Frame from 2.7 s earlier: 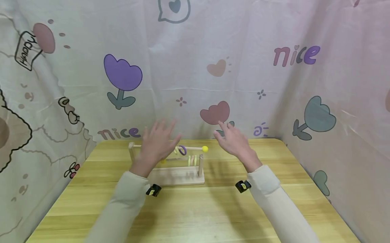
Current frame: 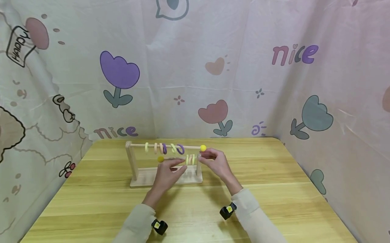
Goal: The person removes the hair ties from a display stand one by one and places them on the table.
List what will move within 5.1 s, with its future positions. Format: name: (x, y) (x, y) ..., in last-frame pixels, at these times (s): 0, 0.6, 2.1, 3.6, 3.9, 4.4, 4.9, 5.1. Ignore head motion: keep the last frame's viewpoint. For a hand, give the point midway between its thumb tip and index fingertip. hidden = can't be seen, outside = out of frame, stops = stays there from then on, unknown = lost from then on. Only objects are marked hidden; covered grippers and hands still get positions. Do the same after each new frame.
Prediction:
yellow hair tie: (187, 159) (187, 159) (181, 159) (171, 160) (170, 160) (167, 160) (164, 160) (162, 159)
left hand: (181, 165) (183, 164) (177, 163) (167, 163) (165, 164) (162, 164) (157, 163) (155, 164)

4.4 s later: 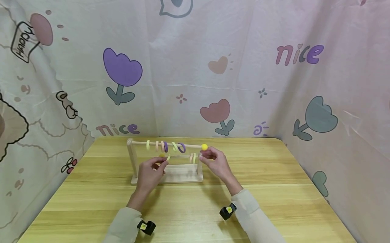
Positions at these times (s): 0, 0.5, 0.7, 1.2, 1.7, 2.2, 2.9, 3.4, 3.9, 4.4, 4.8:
yellow hair tie: (168, 159) (165, 158) (163, 157) (162, 158) (161, 157) (160, 156) (158, 156) (157, 157) (154, 158) (149, 161) (144, 166)
left hand: (163, 162) (159, 162) (156, 162) (154, 162) (153, 161) (152, 159) (150, 159) (148, 159) (146, 162) (141, 166) (138, 172)

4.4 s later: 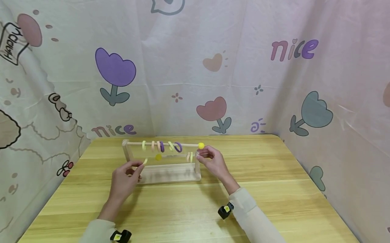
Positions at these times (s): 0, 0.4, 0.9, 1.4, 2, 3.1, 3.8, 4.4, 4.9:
yellow hair tie: (145, 162) (141, 166) (132, 175) (128, 183) (126, 192) (123, 196) (122, 197) hidden hidden
left hand: (138, 167) (134, 173) (125, 181) (120, 190) (120, 199) (117, 204) (116, 204) (129, 193) (154, 181)

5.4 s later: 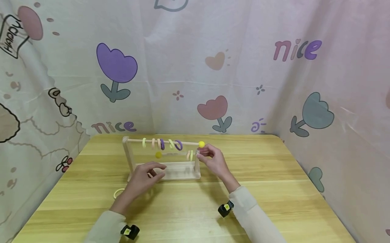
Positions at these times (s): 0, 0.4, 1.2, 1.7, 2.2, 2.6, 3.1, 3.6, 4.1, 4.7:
peach hair tie: (188, 155) (188, 155) (188, 155) (188, 155) (188, 155) (188, 155) (188, 155) (187, 156) (183, 156) (178, 156)
left hand: (161, 173) (166, 171) (174, 164) (180, 162) (184, 160) (184, 159) (184, 159) (183, 160) (178, 161) (174, 160)

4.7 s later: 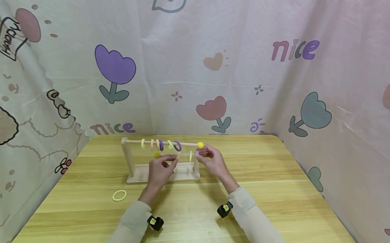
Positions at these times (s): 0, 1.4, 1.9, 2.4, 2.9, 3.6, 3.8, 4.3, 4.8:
peach hair tie: (177, 157) (169, 158) (166, 158) (163, 157) (160, 157) (157, 157) (156, 157) stops
left hand: (173, 161) (165, 160) (162, 161) (158, 162) (155, 161) (150, 160) (149, 160) (147, 160) (146, 160)

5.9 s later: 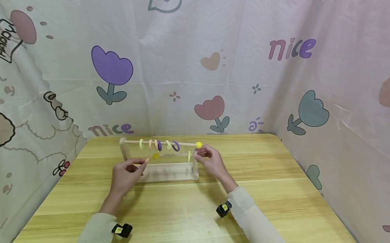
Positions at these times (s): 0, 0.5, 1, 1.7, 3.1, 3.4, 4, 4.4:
peach hair tie: (147, 159) (145, 163) (143, 170) (140, 177) (135, 188) (135, 191) (133, 193) (133, 194)
left hand: (140, 164) (138, 168) (135, 175) (133, 183) (128, 195) (128, 198) (127, 202) (128, 202)

